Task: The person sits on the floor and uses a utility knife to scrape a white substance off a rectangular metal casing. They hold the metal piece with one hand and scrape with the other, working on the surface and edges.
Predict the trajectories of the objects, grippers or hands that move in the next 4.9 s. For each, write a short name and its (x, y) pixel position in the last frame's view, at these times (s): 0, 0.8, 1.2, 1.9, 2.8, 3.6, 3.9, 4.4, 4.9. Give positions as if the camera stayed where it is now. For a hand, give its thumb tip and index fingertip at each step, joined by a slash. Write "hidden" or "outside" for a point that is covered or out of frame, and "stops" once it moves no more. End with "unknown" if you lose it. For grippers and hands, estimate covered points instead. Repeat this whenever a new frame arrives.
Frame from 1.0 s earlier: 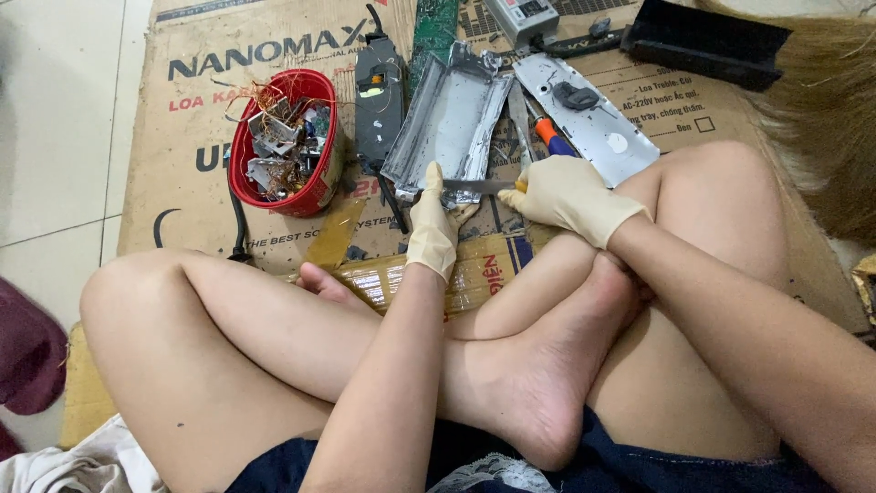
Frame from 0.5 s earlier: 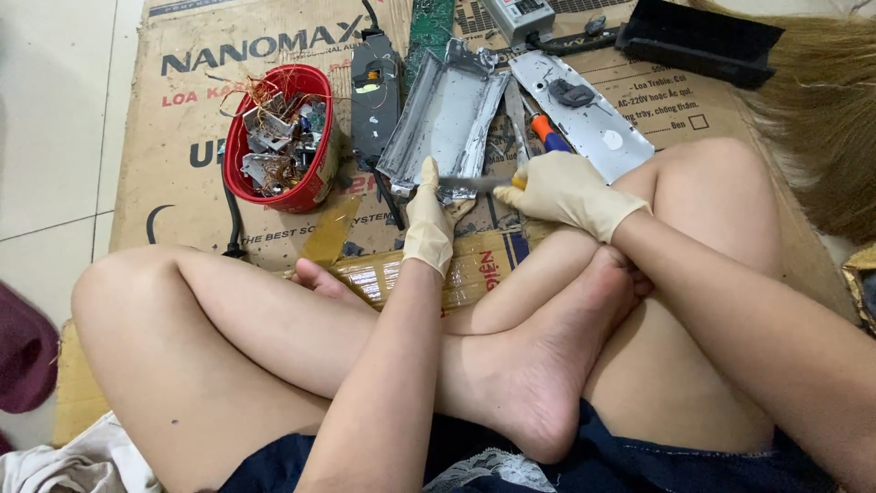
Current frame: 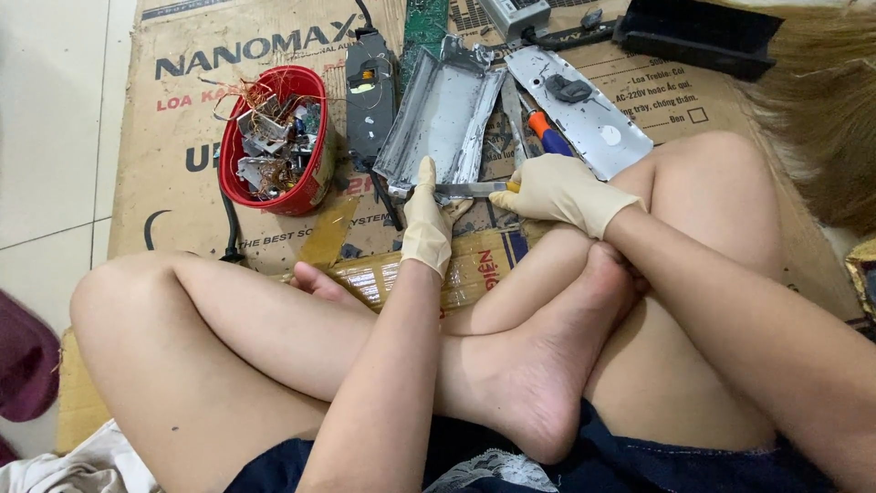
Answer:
rectangular silver metal casing: (443, 119) (446, 119) (452, 113) (447, 131) (448, 97) (354, 105) (373, 112) (397, 106) (353, 115)
utility knife with yellow handle: (501, 188) (504, 174) (503, 155) (507, 139) (530, 155) (518, 119) (498, 152) (495, 150) (482, 151)
left hand: (428, 157)/(427, 185) (432, 156)/(427, 184) (442, 155)/(447, 179) (395, 200)/(407, 210) (452, 166)/(462, 166) (430, 164)/(439, 156) (435, 180)/(448, 174) (436, 164)/(440, 169) (414, 171)/(412, 185)
right hand: (498, 201)/(517, 197) (501, 180)/(526, 189) (497, 170)/(517, 175) (516, 146)/(520, 165) (529, 149)/(577, 159) (523, 114)/(554, 152) (497, 142)/(538, 160) (495, 142)/(533, 161) (483, 150)/(513, 161)

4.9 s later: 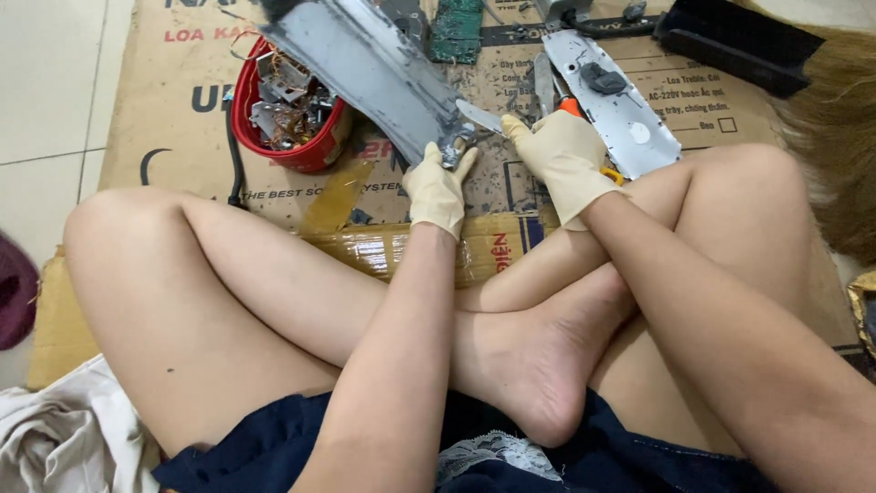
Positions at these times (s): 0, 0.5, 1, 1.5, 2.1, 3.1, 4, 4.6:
rectangular silver metal casing: (370, 71) (393, 67) (367, 74) (371, 73) (380, 72) (379, 69) (371, 71) (372, 68)
utility knife with yellow handle: (504, 126) (504, 136) (486, 140) (485, 146) (485, 146) (487, 134) (483, 145) (480, 155)
left hand: (427, 140)/(422, 154) (434, 142)/(443, 144) (430, 144)/(416, 162) (428, 151)/(418, 165) (431, 153)/(424, 171) (429, 148)/(433, 161) (428, 154)/(427, 163) (427, 160)/(430, 160)
right hand: (506, 124)/(532, 140) (506, 131)/(538, 148) (488, 140)/(517, 161) (491, 146)/(512, 167) (489, 146)/(513, 169) (488, 131)/(498, 175) (488, 152)/(510, 169) (483, 150)/(516, 182)

